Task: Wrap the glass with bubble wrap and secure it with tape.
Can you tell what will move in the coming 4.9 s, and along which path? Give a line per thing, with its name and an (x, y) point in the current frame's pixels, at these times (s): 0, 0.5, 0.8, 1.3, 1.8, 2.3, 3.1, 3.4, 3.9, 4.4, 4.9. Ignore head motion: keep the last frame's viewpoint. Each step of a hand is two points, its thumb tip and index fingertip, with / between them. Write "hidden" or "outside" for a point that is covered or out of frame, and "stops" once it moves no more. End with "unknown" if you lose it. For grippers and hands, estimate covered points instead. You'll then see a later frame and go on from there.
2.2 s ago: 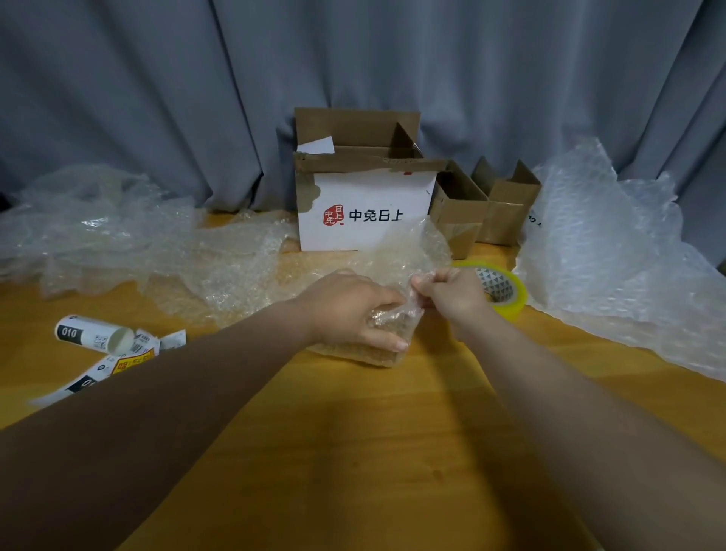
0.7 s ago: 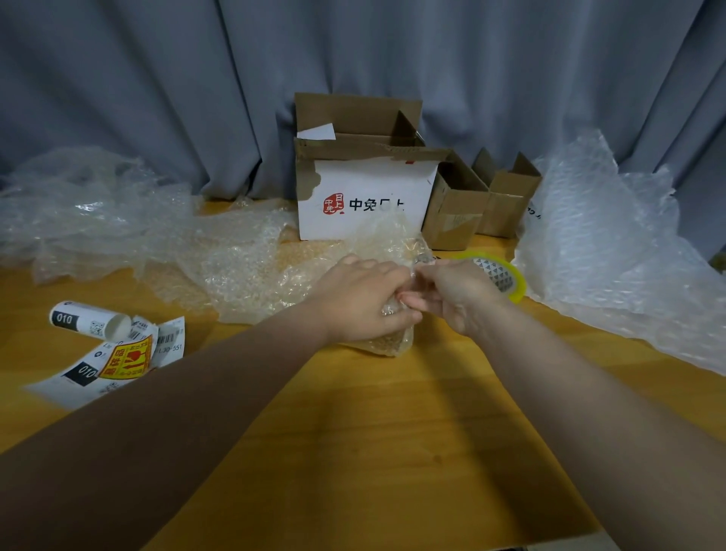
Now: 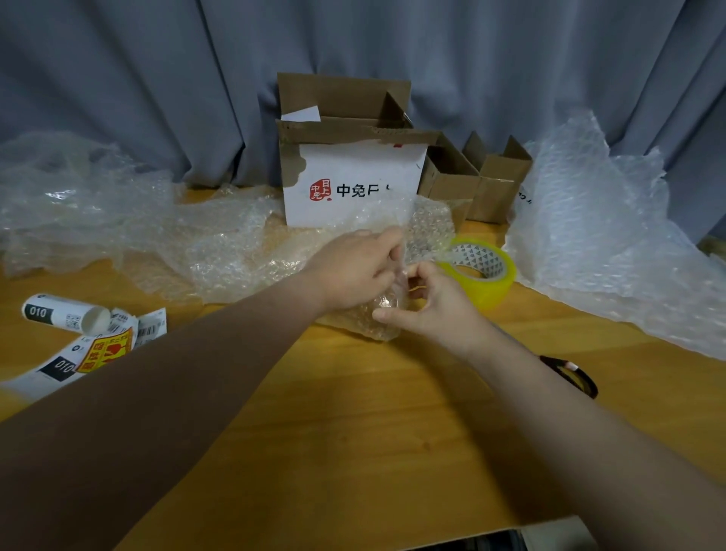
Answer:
bubble-wrapped glass: (374, 304) (364, 305) (363, 295) (366, 292) (348, 293) (336, 289) (363, 294) (374, 301) (363, 295) (372, 285) (374, 282)
yellow tape roll: (478, 273) (478, 273) (478, 273) (478, 273) (478, 273) (478, 273) (478, 273) (478, 273) (478, 273) (472, 273) (458, 280)
left hand: (392, 267)/(395, 260) (366, 328)/(384, 268) (366, 317)/(381, 259) (359, 328)/(386, 257) (368, 329)/(373, 271) (370, 200)/(350, 174) (356, 265)/(387, 257) (367, 301)/(384, 270) (382, 284)/(389, 247) (383, 270)/(380, 229) (383, 280)/(379, 242)
right hand: (373, 312)/(393, 289) (373, 283)/(391, 284) (377, 261)/(400, 250) (394, 250)/(382, 267) (359, 292)/(369, 253) (366, 316)/(372, 266) (376, 298)/(402, 269) (379, 285)/(378, 255) (391, 265)/(380, 246) (478, 300)/(434, 253) (436, 272)/(428, 256)

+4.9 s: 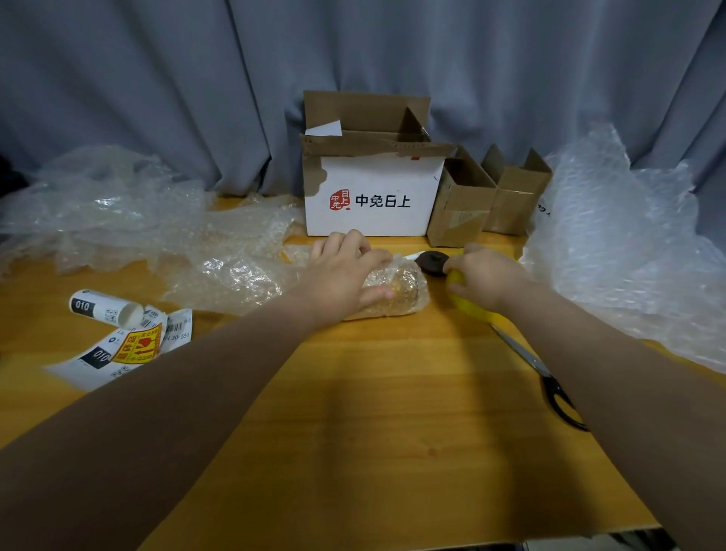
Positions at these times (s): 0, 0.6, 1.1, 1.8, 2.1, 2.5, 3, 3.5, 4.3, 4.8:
bubble-wrapped glass: (381, 286) (377, 284) (372, 286) (358, 263) (326, 286) (334, 289) (334, 289) (339, 284) (349, 268) (358, 280)
yellow tape roll: (471, 290) (480, 258) (459, 303) (343, 322) (387, 337) (382, 335) (384, 343) (379, 343) (375, 333) (387, 353)
left hand: (396, 287)/(393, 250) (381, 280)/(388, 258) (381, 275)/(386, 252) (366, 261)/(373, 266) (368, 223)/(378, 276) (374, 271)/(366, 276) (365, 257)/(357, 269) (367, 256)/(352, 231) (364, 271)/(365, 241) (365, 267)/(362, 241)
right hand: (450, 281)/(442, 266) (490, 235)/(495, 237) (449, 237)/(452, 240) (379, 250)/(382, 258) (385, 251)/(390, 257) (371, 244)/(384, 246) (371, 280)/(380, 288) (363, 282)/(380, 296) (367, 256)/(370, 241) (371, 285)/(373, 292)

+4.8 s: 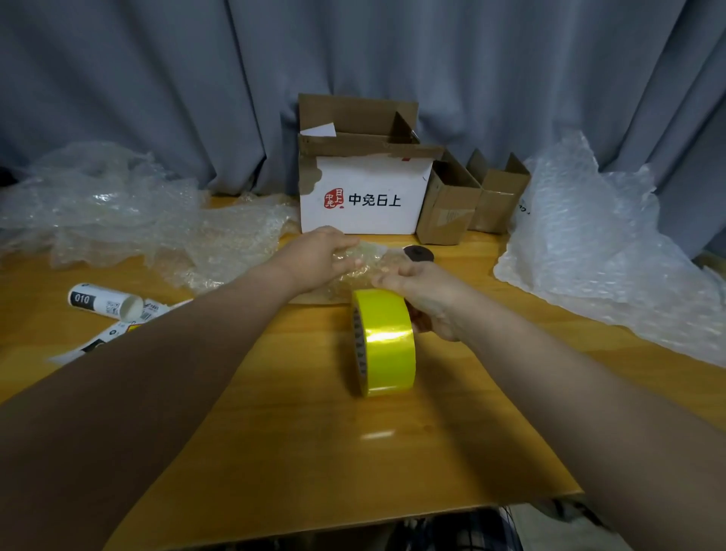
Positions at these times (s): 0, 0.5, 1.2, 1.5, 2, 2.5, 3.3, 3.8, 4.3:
bubble-wrapped glass: (357, 270) (353, 258) (375, 253) (362, 251) (368, 254) (372, 266) stops
yellow tape roll: (383, 341) (378, 323) (312, 317) (303, 312) (293, 324) (263, 288) (294, 310) (289, 314) (283, 312)
black-handled scissors: (541, 358) (541, 358) (541, 358) (541, 358) (541, 358) (496, 318) (419, 249) (402, 239) (414, 298)
left hand: (361, 259)/(358, 236) (353, 246)/(359, 234) (355, 277)/(356, 258) (345, 281)/(340, 257) (340, 291)/(321, 291) (364, 272)/(356, 250) (335, 249)/(325, 245) (332, 275)/(318, 276) (336, 268)/(311, 268)
right hand: (369, 275)/(370, 282) (356, 270)/(348, 236) (368, 255)/(395, 239) (350, 261)/(392, 250) (355, 256)/(398, 252) (474, 291)/(475, 284) (401, 258)/(418, 241) (374, 256)/(406, 241) (395, 265)/(388, 326)

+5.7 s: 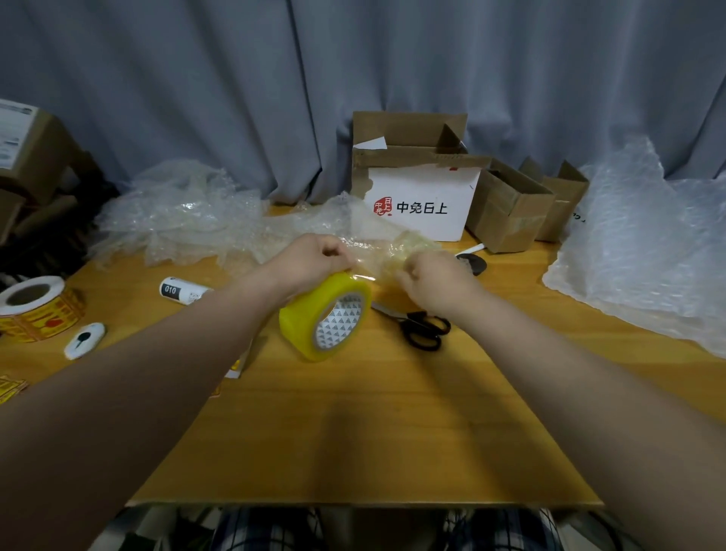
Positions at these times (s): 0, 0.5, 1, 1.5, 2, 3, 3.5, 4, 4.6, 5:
bubble-wrapped glass: (397, 252) (397, 252) (397, 252) (397, 252) (397, 252) (406, 245) (422, 233) (416, 224) (405, 236) (406, 232)
yellow tape roll: (327, 316) (334, 323) (335, 324) (370, 336) (507, 302) (540, 313) stops
left hand: (356, 257)/(357, 262) (363, 264)/(362, 258) (354, 252)/(359, 265) (379, 265)/(379, 273) (379, 257)/(379, 258) (352, 265)/(343, 250) (408, 220)/(399, 251) (391, 164)/(401, 175) (377, 218)/(386, 207) (391, 213)/(379, 199)
right hand: (398, 271)/(410, 289) (366, 242)/(369, 244) (359, 256)/(358, 249) (379, 264)/(387, 279) (489, 258)/(503, 241) (404, 282)/(433, 247) (401, 278)/(435, 222) (424, 274)/(442, 211) (417, 277)/(421, 207) (412, 281)/(420, 211)

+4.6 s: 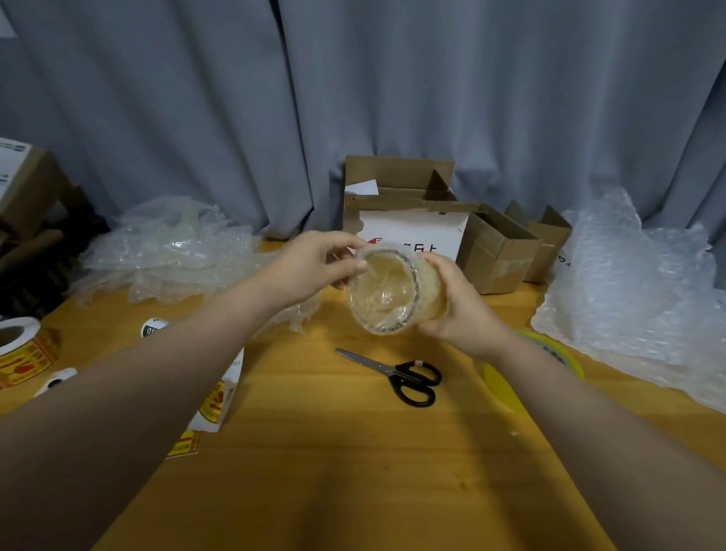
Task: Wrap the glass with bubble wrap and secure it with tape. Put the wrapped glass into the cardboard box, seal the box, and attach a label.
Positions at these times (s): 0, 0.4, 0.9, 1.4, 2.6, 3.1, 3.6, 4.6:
bubble-wrapped glass: (395, 290) (395, 284) (412, 254) (502, 206) (428, 198) (409, 248) hidden hidden
white printed cardboard box: (405, 216) (405, 216) (405, 216) (400, 220) (397, 254) (400, 239) stops
left hand: (367, 268)/(375, 256) (381, 262)/(369, 248) (408, 221)/(399, 243) (378, 198)/(387, 204) (373, 265)/(346, 235) (355, 270)/(353, 261) (350, 222)/(344, 224) (138, 197)/(143, 208)
right hand: (406, 325)/(411, 256) (402, 328)/(410, 258) (400, 295)/(433, 243) (462, 238)/(519, 212) (439, 230)/(441, 176) (432, 250)/(421, 237) (358, 216)/(367, 224) (254, 279)/(263, 256)

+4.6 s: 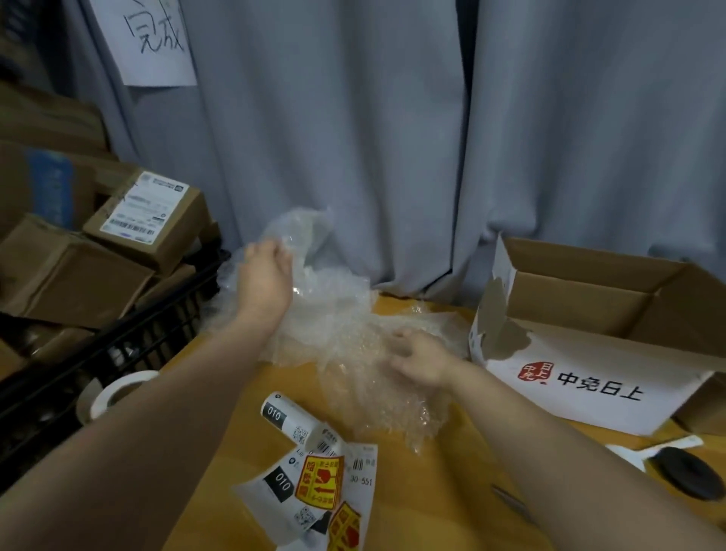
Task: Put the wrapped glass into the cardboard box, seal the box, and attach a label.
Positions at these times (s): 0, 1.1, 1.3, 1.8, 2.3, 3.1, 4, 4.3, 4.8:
white printed cardboard box: (596, 341) (596, 341) (596, 341) (596, 341) (596, 341) (596, 341) (596, 341) (580, 350) (578, 342)
loose bubble wrap sheet: (312, 295) outside outside outside outside outside outside (589, 252) (534, 291)
left hand: (280, 251)/(282, 263) outside/(655, 153) (707, 150)/(688, 173) outside/(716, 96) outside outside (622, 280)/(587, 251) (541, 364)/(505, 325) (542, 361)/(514, 323)
right hand: (383, 356)/(391, 324) outside outside outside outside outside (715, 210)/outside (580, 281)/(607, 245) (520, 304)/(510, 298)

